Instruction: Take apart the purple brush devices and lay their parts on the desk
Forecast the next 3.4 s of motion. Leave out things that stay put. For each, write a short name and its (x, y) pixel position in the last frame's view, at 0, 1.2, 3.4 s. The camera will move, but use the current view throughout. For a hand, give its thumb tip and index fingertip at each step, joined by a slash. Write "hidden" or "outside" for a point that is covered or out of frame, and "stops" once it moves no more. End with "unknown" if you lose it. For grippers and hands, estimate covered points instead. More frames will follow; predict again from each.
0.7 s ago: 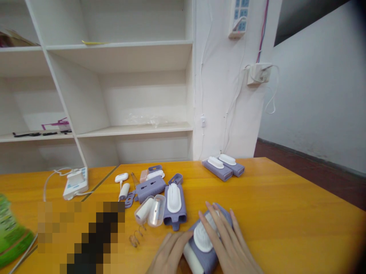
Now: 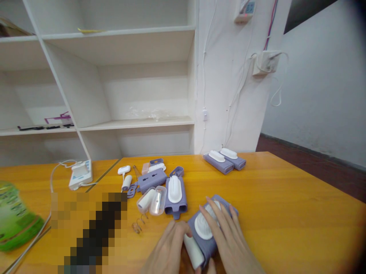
purple brush body with white bristle pad: (208, 229) (209, 226) (198, 232)
white lint roller in purple holder: (194, 250) (157, 201) (151, 206)
purple end cap: (227, 208) (231, 216) (227, 231)
clear plastic roller cover: (158, 201) (157, 202) (150, 209)
left hand: (189, 266)/(191, 238) (160, 211)/(159, 190) (185, 251)/(183, 213)
right hand: (215, 242)/(200, 210) (219, 249)/(215, 196) (222, 261)/(212, 205)

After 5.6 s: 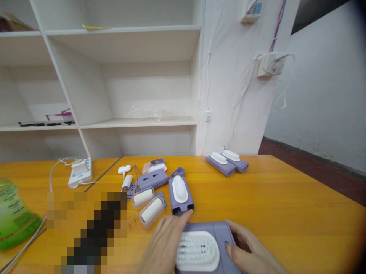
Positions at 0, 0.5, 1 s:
purple brush body with white bristle pad: (196, 251) (186, 246) (177, 239)
purple end cap: (229, 247) (240, 230) (255, 215)
metal spring with pusher plate: hidden (218, 230) (222, 222)
left hand: (177, 256)/(189, 214) (188, 270)/(181, 219) (173, 265)/(176, 214)
right hand: (222, 241)/(208, 226) (236, 215)/(226, 213) (249, 202)/(240, 199)

